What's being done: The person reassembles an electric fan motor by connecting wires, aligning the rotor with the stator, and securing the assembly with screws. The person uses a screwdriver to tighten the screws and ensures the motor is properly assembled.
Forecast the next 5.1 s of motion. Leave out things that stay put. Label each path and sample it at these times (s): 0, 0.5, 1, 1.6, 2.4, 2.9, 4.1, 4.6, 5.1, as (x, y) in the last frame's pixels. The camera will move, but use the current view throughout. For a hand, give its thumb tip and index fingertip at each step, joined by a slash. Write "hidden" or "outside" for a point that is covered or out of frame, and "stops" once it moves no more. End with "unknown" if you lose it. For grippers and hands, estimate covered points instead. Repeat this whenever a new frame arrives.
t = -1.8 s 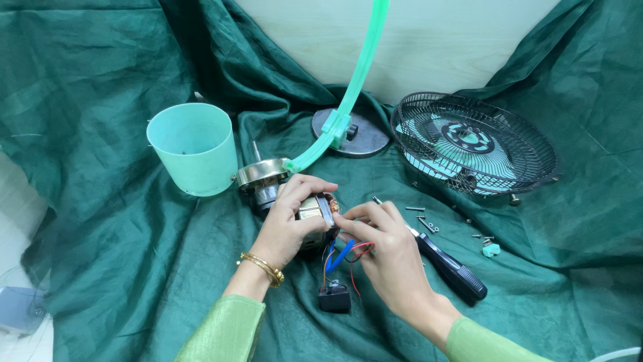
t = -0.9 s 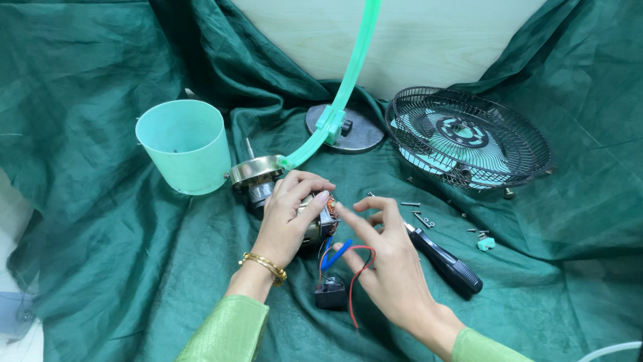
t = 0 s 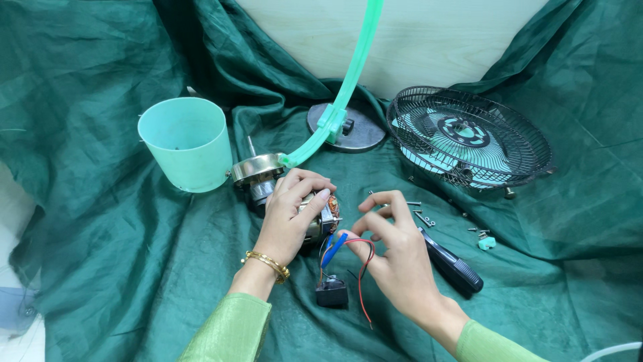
right hand: (342, 239)/(352, 227) (338, 237)/(345, 221) (335, 239)/(344, 218) (339, 239)/(350, 214) (337, 238)/(349, 211) (338, 235)/(351, 215) (342, 242)/(339, 208) (344, 238)/(339, 215) (339, 231)/(346, 206)

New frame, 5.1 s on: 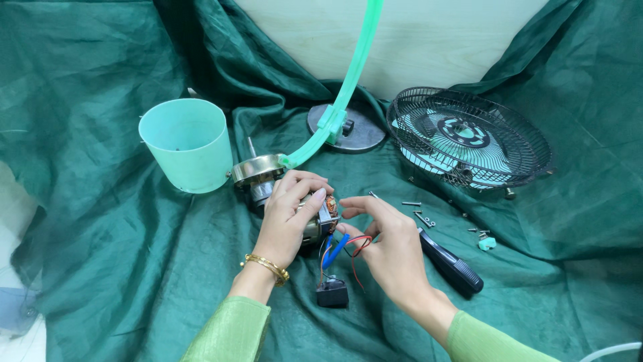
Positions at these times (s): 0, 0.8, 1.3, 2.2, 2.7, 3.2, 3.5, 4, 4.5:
left hand: (321, 193)/(328, 192) (321, 192)/(327, 192) (321, 191)/(326, 191) (321, 192)/(326, 192) (322, 193)/(327, 191) (324, 195)/(328, 193) (324, 194)/(328, 193) (324, 193)/(327, 192) (323, 239)/(313, 204)
right hand: (340, 231)/(347, 206) (339, 217)/(338, 212) (345, 205)/(341, 218) (353, 208)/(347, 209) (348, 214)/(343, 219) (350, 205)/(345, 212) (344, 219)/(346, 211) (342, 231)/(334, 225) (388, 235)/(379, 227)

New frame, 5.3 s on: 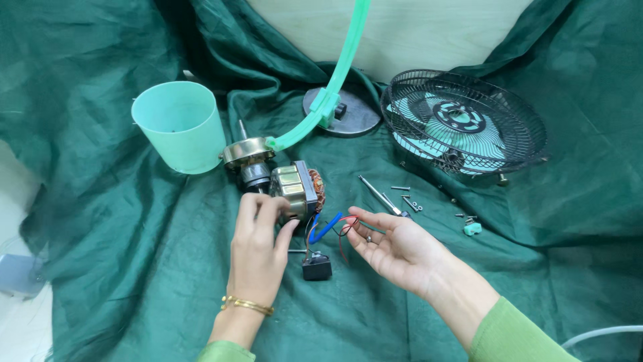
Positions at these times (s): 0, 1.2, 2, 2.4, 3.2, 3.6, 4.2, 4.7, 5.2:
motor stator with copper windings, wires and capacitor: (296, 190) (296, 190) (296, 190) (296, 190) (296, 190) (296, 190) (311, 191) (298, 196) (301, 198)
rotor with shaft and brass-colored end cap: (248, 155) (248, 155) (248, 155) (260, 154) (302, 127) (356, 136) (390, 169) (396, 170) (367, 160)
long silver bolt: (296, 251) (307, 259) (414, 200) (436, 196) stops
left hand: (293, 223)/(283, 207) (297, 262)/(290, 252) (328, 176)/(334, 158) (268, 197)/(259, 134) (296, 175)/(302, 101) (353, 191)/(364, 82) (334, 231)/(316, 131) (309, 235)/(294, 166) (311, 242)/(292, 161)
right hand: (367, 215)/(348, 213) (404, 212)/(394, 196) (416, 197)/(403, 185) (440, 209)/(408, 185) (378, 136)/(356, 123) (366, 146)/(357, 127) (398, 170)/(376, 167) (399, 171)/(387, 162) (373, 165)/(364, 166)

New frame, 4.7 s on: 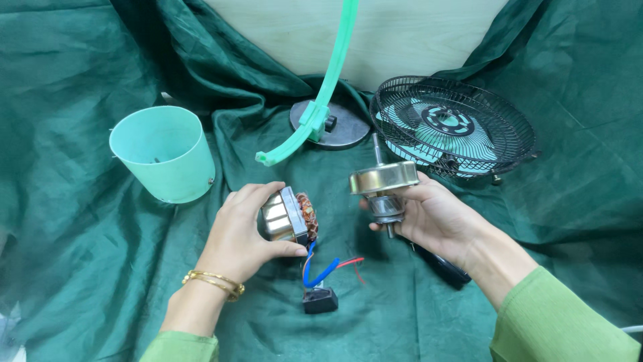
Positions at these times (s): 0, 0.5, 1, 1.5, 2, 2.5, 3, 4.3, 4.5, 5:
motor stator with copper windings, wires and capacitor: (288, 216) (291, 218) (314, 215) (316, 237) (315, 233) (314, 239) (315, 232) (310, 222) stops
rotor with shaft and brass-colored end cap: (384, 181) (354, 173) (380, 151) (343, 186) (350, 185) (332, 199) (334, 190) (342, 189) (341, 185) (339, 194)
left hand: (303, 255)/(281, 186) (305, 263)/(278, 181) (339, 254)/(290, 197) (343, 271)/(304, 208) (337, 271)/(304, 204) (336, 276)/(305, 214) (334, 273)/(306, 206) (315, 256)/(306, 205) (316, 252)/(305, 205) (320, 252)/(305, 205)
right hand: (387, 182)/(373, 173) (361, 178)/(351, 179) (367, 161)/(369, 145) (337, 211)/(370, 174) (346, 209)/(380, 174) (348, 221)/(351, 176) (342, 205)/(362, 174) (358, 214)/(365, 182) (347, 210)/(353, 161) (362, 164)/(348, 164)

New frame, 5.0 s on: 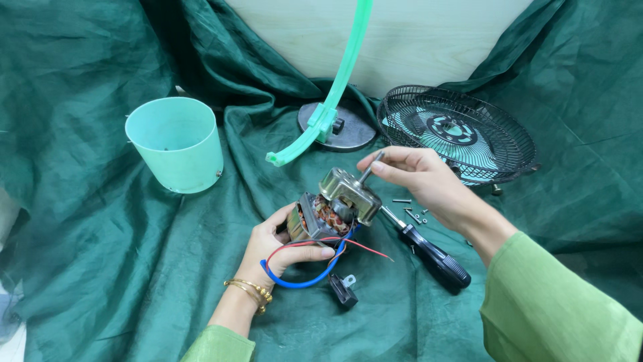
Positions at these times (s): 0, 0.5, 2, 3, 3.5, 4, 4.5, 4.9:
motor stator with copper windings, wires and capacitor: (318, 221) (312, 223) (302, 231) (303, 230) (307, 238) (317, 243) stops
rotor with shaft and brass-colored end cap: (350, 195) (337, 206) (330, 210) (332, 213) (326, 221) (319, 224) stops
left hand: (326, 252)/(312, 205) (326, 256)/(310, 204) (327, 264)/(305, 205) (329, 266)/(308, 204) (324, 273)/(304, 209) (291, 206)/(296, 225) (303, 216)/(295, 228) (301, 217)/(293, 229)
right hand: (373, 168)/(359, 167) (368, 180)/(356, 179) (312, 238)/(331, 179) (341, 224)/(336, 177) (344, 250)/(315, 188) (340, 199)/(336, 218) (335, 205)/(330, 213) (342, 206)/(336, 230)

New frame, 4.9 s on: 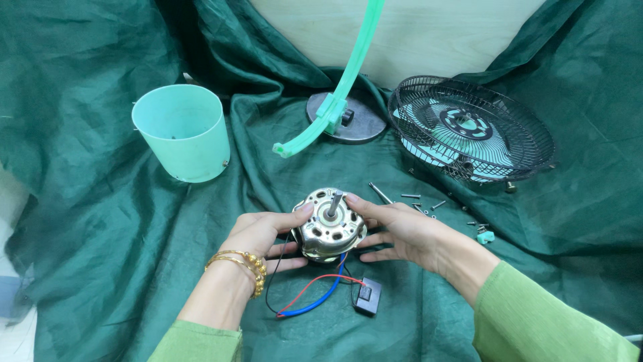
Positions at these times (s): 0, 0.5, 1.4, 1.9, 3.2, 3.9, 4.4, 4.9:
motor stator with copper windings, wires and capacitor: (323, 238) (320, 186) (324, 194) (324, 198) (330, 197) stops
rotor with shaft and brass-colored end cap: (329, 221) (323, 211) (305, 211) (299, 207) (310, 205) (314, 207) (317, 206) (315, 202)
left hand: (309, 209)/(301, 221) (302, 224)/(292, 190) (329, 237)/(287, 177) (322, 234)/(296, 188) (338, 238)/(299, 176) (332, 244)/(315, 170) (341, 230)/(317, 164) (334, 233)/(316, 166)
right hand: (351, 200)/(344, 223) (346, 218)/(348, 165) (334, 186)/(324, 171) (327, 210)/(327, 176) (315, 222)/(332, 172) stops

